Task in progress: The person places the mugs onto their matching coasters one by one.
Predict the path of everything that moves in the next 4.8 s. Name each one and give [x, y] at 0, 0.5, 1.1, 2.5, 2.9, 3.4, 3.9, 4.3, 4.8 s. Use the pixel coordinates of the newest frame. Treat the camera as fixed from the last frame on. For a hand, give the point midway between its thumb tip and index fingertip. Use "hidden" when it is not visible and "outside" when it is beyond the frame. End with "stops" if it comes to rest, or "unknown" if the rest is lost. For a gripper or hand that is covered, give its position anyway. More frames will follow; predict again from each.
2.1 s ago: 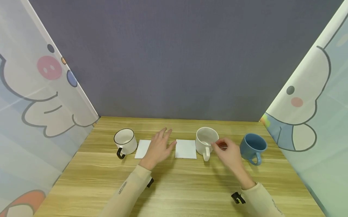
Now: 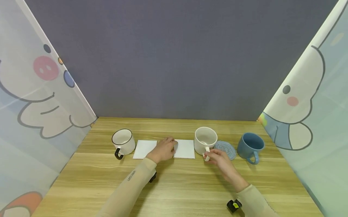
plain white mug: [205, 141] [205, 141] [205, 140] [205, 140] [205, 140] [206, 138] [203, 136] [199, 135] [192, 135]
right hand: [206, 157] [207, 157] [206, 157] [206, 151] [206, 152] [206, 152] [203, 149] [198, 148] [191, 145]

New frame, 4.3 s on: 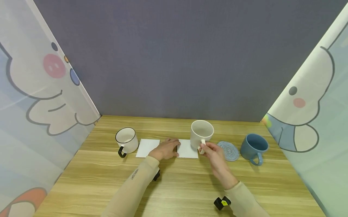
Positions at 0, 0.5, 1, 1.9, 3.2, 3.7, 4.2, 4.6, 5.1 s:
plain white mug: [202, 135] [195, 135] [192, 135] [189, 138] stops
right hand: [201, 148] [194, 145] [190, 145] [187, 152] [190, 156] [204, 157] [222, 157] [238, 152] [259, 154]

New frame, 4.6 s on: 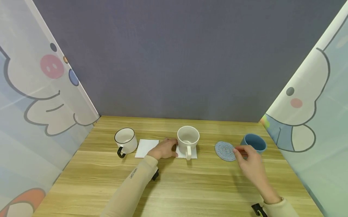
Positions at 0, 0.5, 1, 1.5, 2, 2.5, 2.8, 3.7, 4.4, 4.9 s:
right hand: [237, 152] [257, 153] [262, 159] [259, 160] stops

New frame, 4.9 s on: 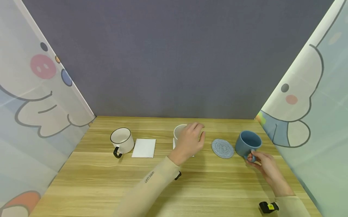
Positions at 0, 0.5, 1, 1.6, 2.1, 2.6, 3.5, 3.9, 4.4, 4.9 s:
blue mug: [248, 145] [248, 144] [248, 144] [248, 144] [248, 144] [248, 145] [247, 142] [247, 139] [244, 136] [237, 137]
left hand: [205, 131] [218, 136] [223, 140] [222, 146] [218, 151] stops
right hand: [253, 156] [253, 156] [253, 156] [253, 156] [252, 155] [252, 155] [253, 149] [253, 149] [249, 147] [243, 147]

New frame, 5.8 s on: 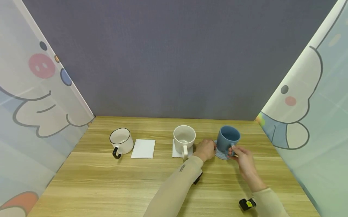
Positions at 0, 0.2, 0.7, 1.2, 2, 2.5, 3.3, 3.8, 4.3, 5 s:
left hand: [217, 154] [217, 154] [216, 154] [216, 152] [227, 151] [219, 154] [201, 147] [184, 146] [166, 149] [143, 145]

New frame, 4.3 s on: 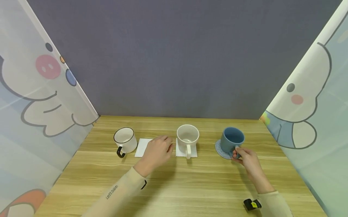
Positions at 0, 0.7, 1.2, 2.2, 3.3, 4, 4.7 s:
left hand: [170, 148] [146, 144] [129, 142] [117, 150] stops
right hand: [237, 152] [237, 153] [237, 152] [237, 152] [241, 152] [244, 148] [219, 144]

